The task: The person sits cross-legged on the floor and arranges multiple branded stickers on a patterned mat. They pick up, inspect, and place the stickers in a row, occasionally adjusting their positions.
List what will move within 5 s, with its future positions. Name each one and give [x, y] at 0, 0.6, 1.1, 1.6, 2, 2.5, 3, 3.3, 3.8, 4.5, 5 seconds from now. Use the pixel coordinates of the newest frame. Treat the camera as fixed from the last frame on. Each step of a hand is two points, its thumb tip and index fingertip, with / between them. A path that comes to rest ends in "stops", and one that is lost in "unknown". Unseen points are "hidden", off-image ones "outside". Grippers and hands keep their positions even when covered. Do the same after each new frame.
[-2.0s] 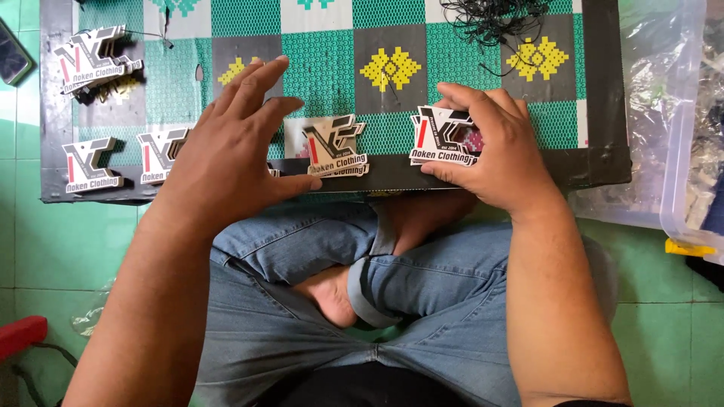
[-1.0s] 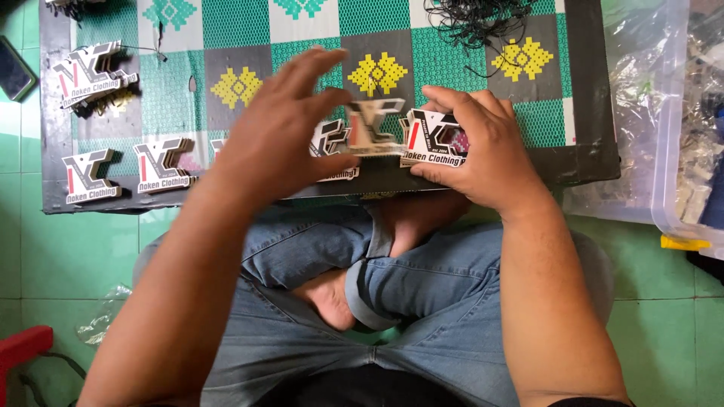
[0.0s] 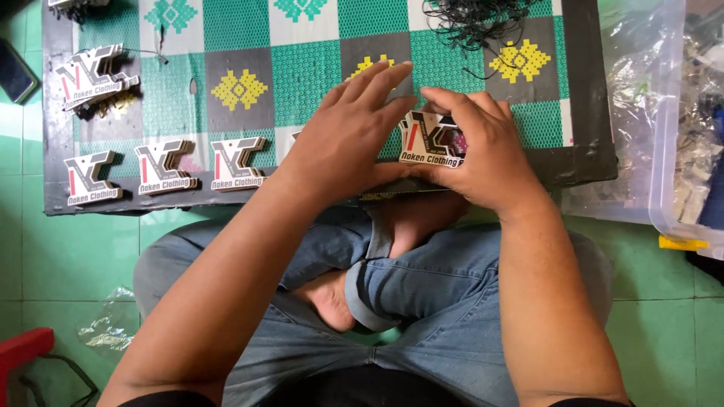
Noken Clothing tag: [429, 138] [377, 132] [313, 142] [323, 149] hidden hidden hidden hidden hidden hidden hidden
Noken Clothing tag: hidden hidden hidden hidden [428, 142] [422, 141] [319, 140] [323, 147] hidden hidden hidden
left hand: [421, 172]/[416, 96] [357, 166]/[360, 103] [295, 180]/[280, 121] [311, 193]/[288, 95] [400, 177]/[402, 103] [398, 172]/[406, 106] [305, 173]/[290, 117] [307, 182]/[290, 119] [335, 187]/[334, 123] [335, 183]/[337, 126] [323, 158]/[337, 122]
right hand: [407, 172]/[425, 90] [412, 176]/[423, 90] [411, 173]/[422, 91] [411, 174]/[422, 91] [415, 175]/[420, 93] [416, 177]/[420, 94] [411, 176]/[418, 95] [411, 177]/[418, 94] [411, 177]/[418, 96] [412, 176]/[416, 102] [407, 177]/[415, 103]

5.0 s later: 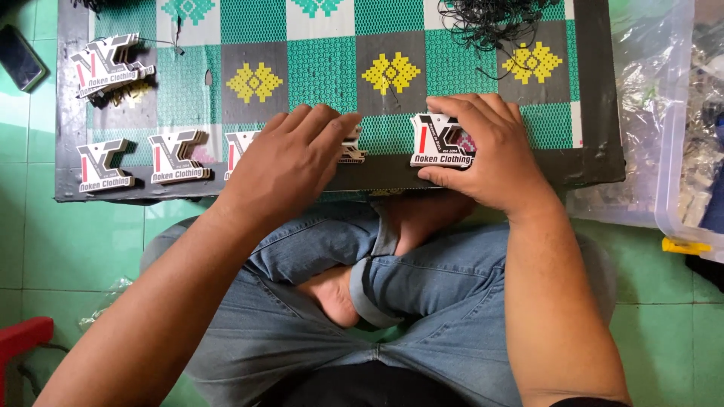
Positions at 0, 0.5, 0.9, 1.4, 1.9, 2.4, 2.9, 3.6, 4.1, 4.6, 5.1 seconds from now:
stack of Noken Clothing tags: [440, 140] [440, 140] [440, 140] [440, 140] [440, 140] [440, 140] [440, 140] [440, 140] [440, 140] [456, 142] [455, 141]
small pile of Noken Clothing tags: [348, 146] [352, 149] [350, 148] [351, 150] [341, 141] [334, 157] [334, 157] [333, 149] stops
left hand: [338, 152]/[354, 117] [349, 158]/[349, 139] [355, 151]/[352, 127] [347, 147]/[351, 132] [346, 150]/[348, 126] [339, 188]/[337, 132] [333, 179]/[336, 122] [331, 181]/[336, 124] [350, 189]/[348, 114] [429, 173]/[436, 108] [428, 175]/[432, 111]
right hand: [420, 174]/[430, 101] [418, 160]/[438, 93] [371, 171]/[379, 148] [357, 154]/[370, 156] [344, 155]/[358, 155] [350, 170]/[362, 179] [351, 171]/[362, 176] [467, 119]/[474, 108] [439, 180]/[447, 97] [437, 172]/[446, 96] [439, 174]/[453, 99]

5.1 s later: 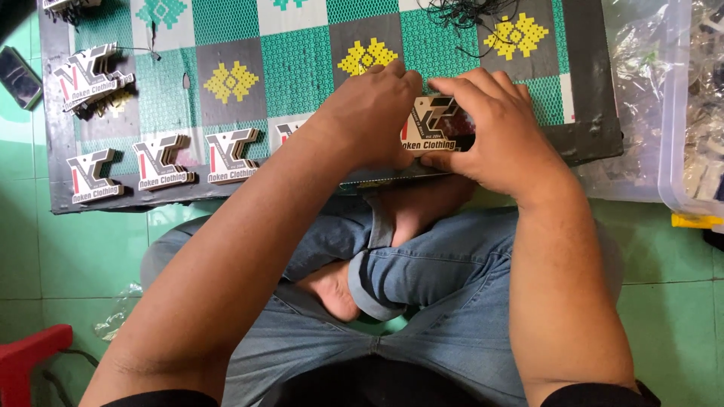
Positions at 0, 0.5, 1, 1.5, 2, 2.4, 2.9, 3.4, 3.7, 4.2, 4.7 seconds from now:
stack of Noken Clothing tags: [429, 124] [432, 128] [442, 112] [454, 115] [461, 102] [463, 121] [485, 106] [465, 113] [463, 112] [471, 111] [486, 95]
Noken Clothing tag: hidden hidden hidden hidden hidden hidden hidden hidden [463, 114] [445, 88] [385, 132]
left hand: [414, 162]/[413, 95] [423, 166]/[419, 95] [432, 135]/[424, 81] [434, 133]/[444, 67] [451, 134]/[450, 67] [466, 156]/[460, 89] [493, 146]/[483, 63] [465, 158]/[458, 65] [457, 152]/[451, 80] [430, 130]/[423, 61] [383, 163]/[375, 79]
right hand: [422, 161]/[431, 81] [416, 167]/[436, 101] [458, 116]/[438, 95] [447, 123]/[441, 99] [450, 107]/[462, 69] [463, 111]/[468, 81] [542, 73]/[479, 90] [474, 98]/[449, 90] [474, 94]/[439, 77] [486, 90]/[445, 80] [502, 77]/[462, 50]

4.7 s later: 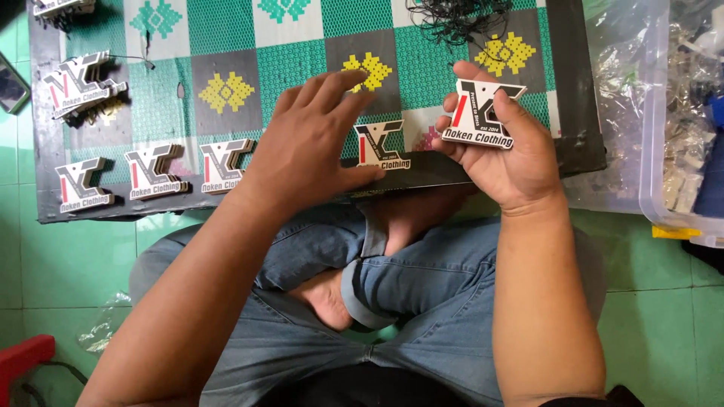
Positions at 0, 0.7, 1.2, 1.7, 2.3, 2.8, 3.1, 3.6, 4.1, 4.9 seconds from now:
Noken Clothing tag: hidden [475, 117] [406, 126] [379, 147] [381, 144] hidden hidden hidden hidden hidden
Noken Clothing tag: hidden hidden hidden hidden hidden [471, 118] [468, 119] [457, 109] [385, 139] [385, 149]
left hand: [381, 175]/[373, 95] [457, 152]/[474, 77] [388, 159]/[382, 103] [368, 180]/[362, 118] [370, 182]/[369, 97] [460, 155]/[465, 86] [453, 157]/[464, 86] [440, 146]/[435, 82] [375, 168]/[370, 109] [447, 154]/[457, 74]
right hand: [497, 97]/[458, 68] [520, 82]/[461, 78] [520, 83]/[454, 74] [514, 85]/[450, 74] [510, 86]/[448, 75] [509, 87]/[450, 74] [507, 89]/[449, 75] stops

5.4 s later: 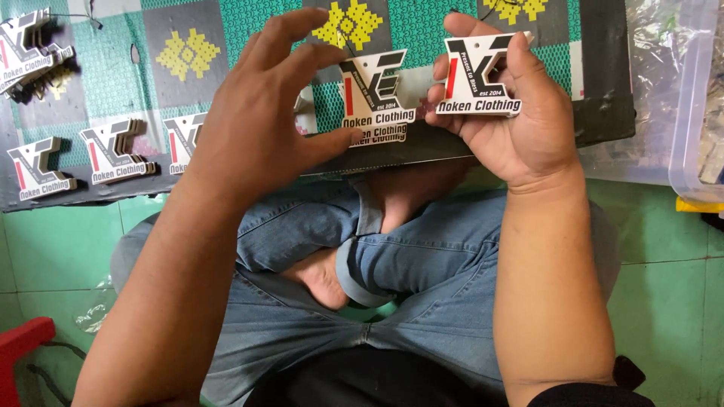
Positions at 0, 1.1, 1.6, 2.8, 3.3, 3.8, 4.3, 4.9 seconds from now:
Noken Clothing tag: hidden [478, 78] [426, 65] [373, 112] hidden hidden hidden hidden
Noken Clothing tag: hidden hidden hidden hidden [477, 77] [471, 62] [369, 103] hidden
left hand: [358, 131]/[343, 60] [452, 124]/[478, 32] [411, 110]/[398, 43] [372, 147]/[383, 73] [462, 126]/[478, 34] [448, 108]/[452, 36] [358, 140]/[355, 64] [455, 142]/[472, 32]
right hand: [520, 38]/[449, 23] [526, 36]/[451, 25] [524, 36]/[454, 25] [522, 38]/[447, 26] [527, 37]/[456, 26] [527, 39]/[463, 31] [529, 36]/[448, 25] [529, 33]/[452, 27]

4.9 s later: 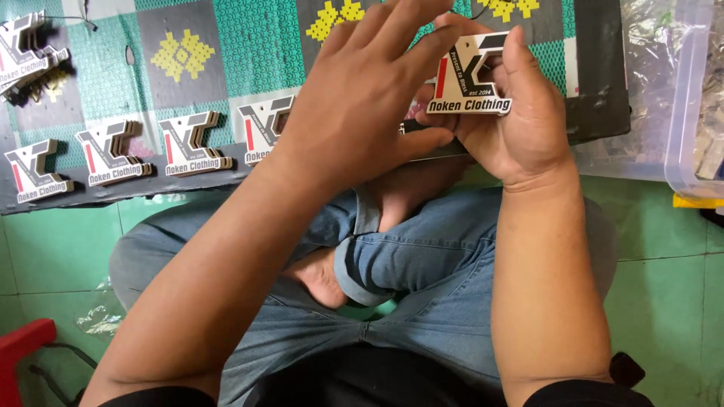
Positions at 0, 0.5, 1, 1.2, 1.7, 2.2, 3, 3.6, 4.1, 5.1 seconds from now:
Noken Clothing tag: [469, 75] [470, 79] [371, 101] [364, 107] hidden hidden hidden hidden hidden hidden
Noken Clothing tag: hidden hidden hidden hidden [469, 78] [464, 74] [381, 114] hidden hidden hidden
Noken Clothing tag: hidden hidden hidden hidden hidden hidden [469, 77] [466, 78] [363, 108] hidden
left hand: [448, 140]/[462, 30] [438, 122]/[467, 34] [357, 140]/[343, 72] [351, 152]/[336, 66] [446, 124]/[462, 33] [444, 118]/[458, 33] [414, 144]/[414, 42] [451, 120]/[458, 39] [358, 148]/[340, 75] [466, 119]/[458, 30]
right hand: [518, 30]/[443, 25] [522, 31]/[441, 23] [522, 29]/[438, 25] [519, 31]/[437, 25] [520, 32]/[442, 24] [514, 36]/[445, 43] [515, 34]/[439, 27] [515, 33]/[443, 36] [510, 35]/[431, 28] [512, 32]/[435, 24]

